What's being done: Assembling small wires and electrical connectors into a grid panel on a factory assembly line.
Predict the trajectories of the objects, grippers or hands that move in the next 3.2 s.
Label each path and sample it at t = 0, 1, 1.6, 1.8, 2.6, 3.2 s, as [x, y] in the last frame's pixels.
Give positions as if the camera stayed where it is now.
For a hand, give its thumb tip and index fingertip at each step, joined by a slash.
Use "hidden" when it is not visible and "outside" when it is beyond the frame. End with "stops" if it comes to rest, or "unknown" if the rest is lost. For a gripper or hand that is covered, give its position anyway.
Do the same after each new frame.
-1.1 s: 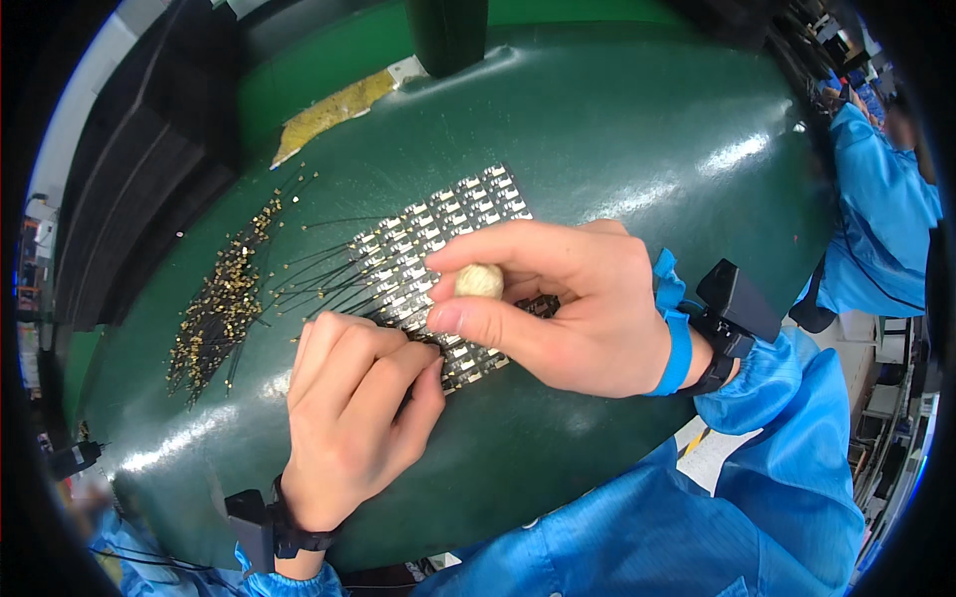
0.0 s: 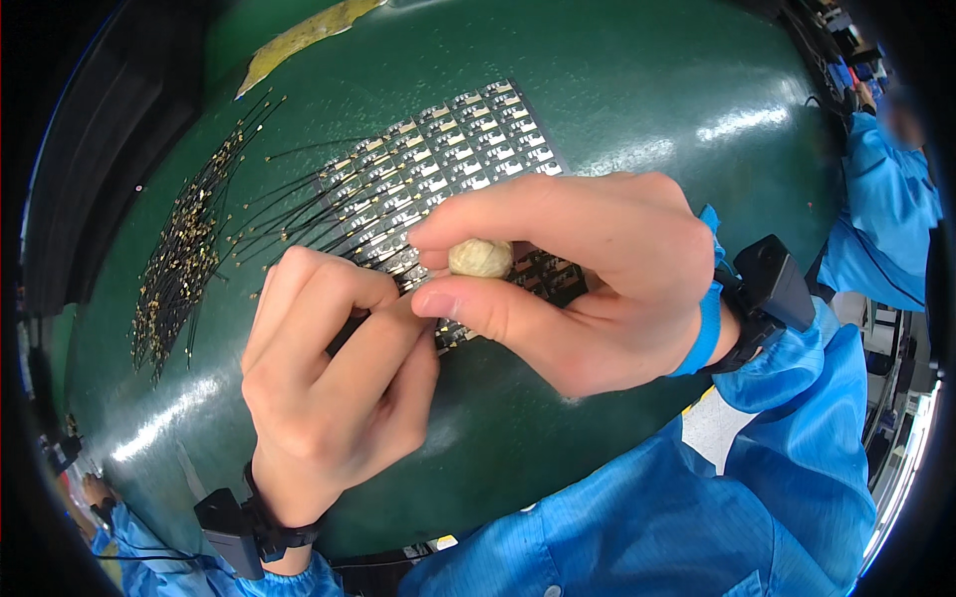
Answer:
small pressing tool with cream taped knob: [480, 258] [470, 308] [506, 252] [487, 258] [512, 264] [488, 288]
thin black wire with gold connector: hidden hidden hidden hidden [154, 264] [371, 313]
left hand: [403, 328]/[413, 314] [398, 332]/[402, 307] [192, 292]/[165, 250] [178, 294]/[158, 265] [148, 277]/[143, 257] [393, 355]/[379, 315]
right hand: [441, 296]/[433, 244] [437, 330]/[430, 277] [458, 289]/[457, 234] [436, 297]/[431, 233] [464, 296]/[453, 241] [460, 333]/[424, 308]

